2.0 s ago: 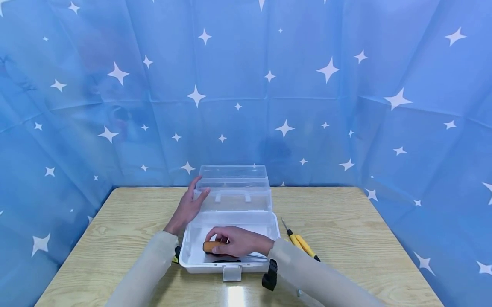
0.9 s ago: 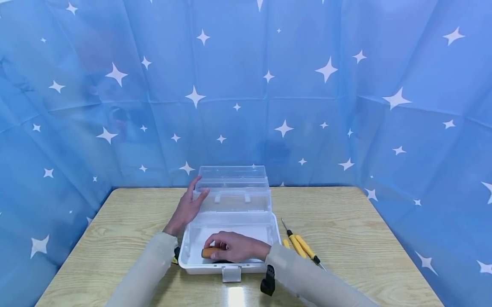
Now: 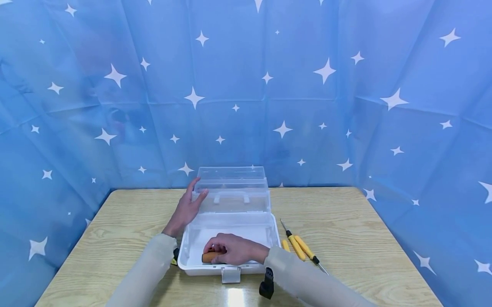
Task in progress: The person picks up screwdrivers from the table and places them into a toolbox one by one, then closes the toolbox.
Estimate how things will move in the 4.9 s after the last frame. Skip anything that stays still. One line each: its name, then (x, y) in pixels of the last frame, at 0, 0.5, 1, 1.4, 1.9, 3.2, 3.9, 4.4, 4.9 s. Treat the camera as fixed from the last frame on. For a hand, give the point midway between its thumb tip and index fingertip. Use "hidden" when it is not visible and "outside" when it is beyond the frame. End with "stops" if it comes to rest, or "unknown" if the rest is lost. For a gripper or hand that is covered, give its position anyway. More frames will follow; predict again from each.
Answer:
right hand: (214, 259) (214, 259) (215, 257) (215, 255) (217, 254) (224, 247) (240, 236) (256, 227) (277, 217)

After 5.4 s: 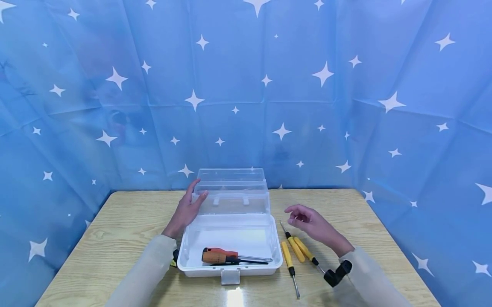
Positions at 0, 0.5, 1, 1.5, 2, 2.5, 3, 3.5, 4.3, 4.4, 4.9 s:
yellow-handled screwdriver: (307, 252) (307, 252) (307, 252) (307, 252) (308, 251) (308, 249) (310, 246) (312, 243) stops
right hand: (293, 218) (302, 224) (305, 231) (303, 238) (303, 240) (304, 239) (306, 236) (308, 232) stops

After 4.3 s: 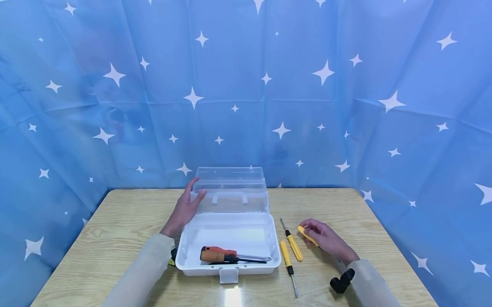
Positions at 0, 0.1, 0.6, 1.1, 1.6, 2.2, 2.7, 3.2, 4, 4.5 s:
yellow-handled screwdriver: (312, 240) (312, 240) (312, 240) (312, 235) (312, 228) (312, 218) (308, 211) (298, 203) (279, 192) (269, 188)
right hand: (308, 229) (307, 229) (307, 229) (306, 224) (306, 217) (306, 208) (302, 202) (292, 194) (273, 187) (263, 184)

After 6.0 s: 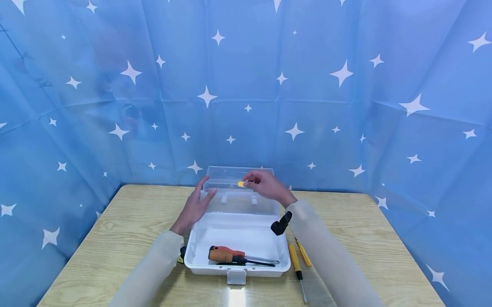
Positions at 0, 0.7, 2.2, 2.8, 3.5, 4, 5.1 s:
yellow-handled screwdriver: (255, 186) (247, 188) (246, 192) (245, 193) (245, 193) (246, 192) (246, 187)
right hand: (248, 184) (240, 188) (238, 191) (239, 192) (242, 190) (244, 188) (268, 180)

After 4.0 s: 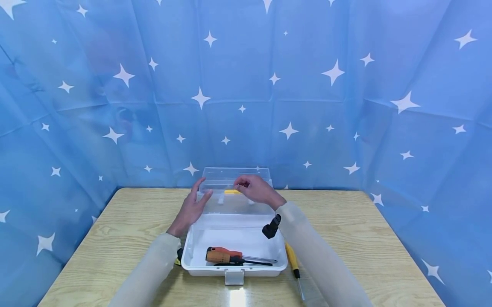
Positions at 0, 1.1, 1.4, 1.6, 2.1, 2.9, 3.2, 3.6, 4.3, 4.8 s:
right hand: (240, 188) (263, 179) (280, 181) (286, 186) (298, 199) (306, 215) (305, 220) (302, 227) (300, 234) (300, 234)

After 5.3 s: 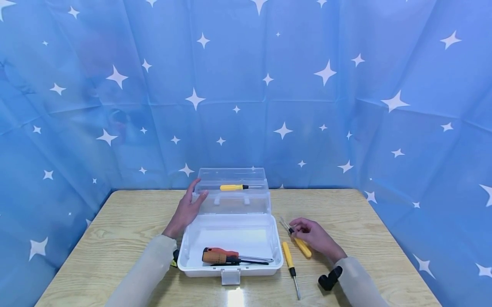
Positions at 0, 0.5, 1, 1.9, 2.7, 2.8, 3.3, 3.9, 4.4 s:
yellow-handled screwdriver: (298, 240) (301, 235) (303, 232) (303, 233) (303, 227) (303, 224) (304, 214) (300, 204) (292, 197)
right hand: (298, 230) (300, 225) (302, 222) (301, 223) (301, 217) (302, 215) (302, 205) (298, 195) (290, 189)

